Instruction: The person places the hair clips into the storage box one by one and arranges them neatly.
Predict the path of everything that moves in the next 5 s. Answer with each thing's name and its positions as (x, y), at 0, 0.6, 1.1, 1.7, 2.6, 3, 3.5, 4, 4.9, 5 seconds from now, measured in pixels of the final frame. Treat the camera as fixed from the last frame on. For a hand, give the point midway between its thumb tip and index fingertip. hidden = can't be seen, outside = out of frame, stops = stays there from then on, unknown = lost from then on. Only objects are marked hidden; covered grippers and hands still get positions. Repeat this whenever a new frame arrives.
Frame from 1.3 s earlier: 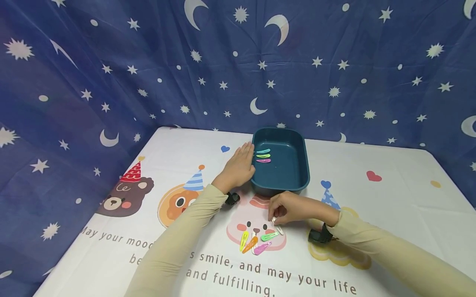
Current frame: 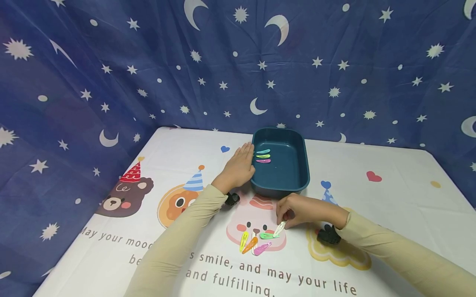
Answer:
white hair clip: (279, 229) (282, 224) (286, 193) (280, 160) (266, 154) (263, 159) (262, 163) stops
right hand: (280, 228) (285, 223) (291, 194) (285, 161) (273, 155) (269, 159) (268, 164) stops

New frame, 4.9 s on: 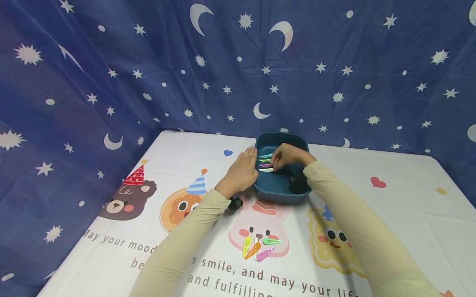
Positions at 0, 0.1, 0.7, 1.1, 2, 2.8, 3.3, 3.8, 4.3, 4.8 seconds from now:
green hair clip: (271, 242) (271, 242) (271, 242) (271, 242) (271, 241) (275, 244) (275, 242) (276, 243) (281, 237) (292, 205)
right hand: (272, 169) (272, 168) (274, 164) (273, 181) (266, 239) (268, 242) (275, 240) (276, 240) (283, 236) (296, 205)

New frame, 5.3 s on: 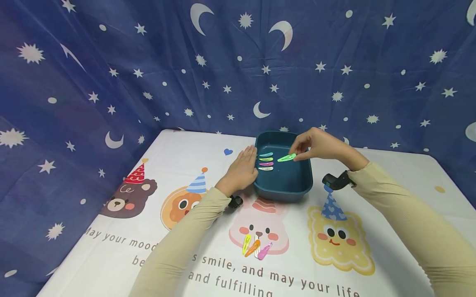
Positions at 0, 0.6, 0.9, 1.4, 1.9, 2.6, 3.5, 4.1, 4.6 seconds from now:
green hair clip: (287, 158) (276, 138) (273, 137) (269, 143) (268, 147) stops
right hand: (292, 159) (281, 139) (278, 138) (274, 143) (271, 148) (271, 149) (273, 147) (280, 137) (282, 137)

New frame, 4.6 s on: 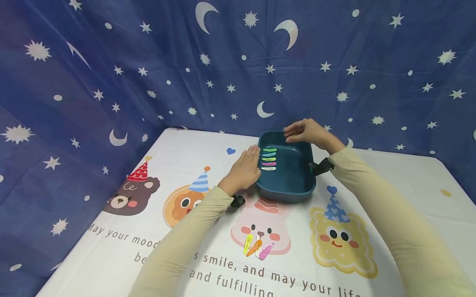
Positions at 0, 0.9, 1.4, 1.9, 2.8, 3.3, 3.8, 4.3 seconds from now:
right hand: (285, 137) (277, 184) (273, 216) (270, 233) (269, 240) (269, 241) (268, 247) (269, 242)

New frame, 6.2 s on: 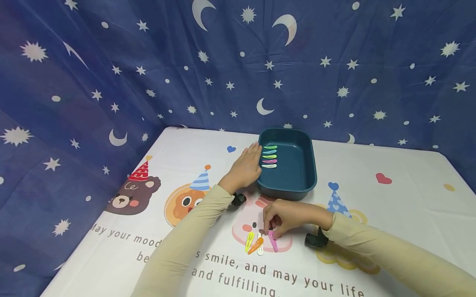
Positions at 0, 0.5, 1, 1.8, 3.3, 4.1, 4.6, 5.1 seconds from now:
pink hair clip: (273, 240) (273, 240) (277, 238) (287, 191) (270, 162) (270, 168) stops
right hand: (268, 237) (275, 237) (279, 235) (293, 192) (277, 161) (275, 167) stops

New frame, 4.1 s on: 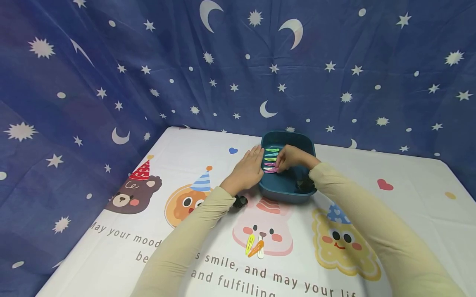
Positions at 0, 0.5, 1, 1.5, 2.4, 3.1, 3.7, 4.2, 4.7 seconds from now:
right hand: (276, 170) (276, 171) (277, 169) (279, 163) (277, 189) (270, 225) (265, 235) (265, 239) (260, 240)

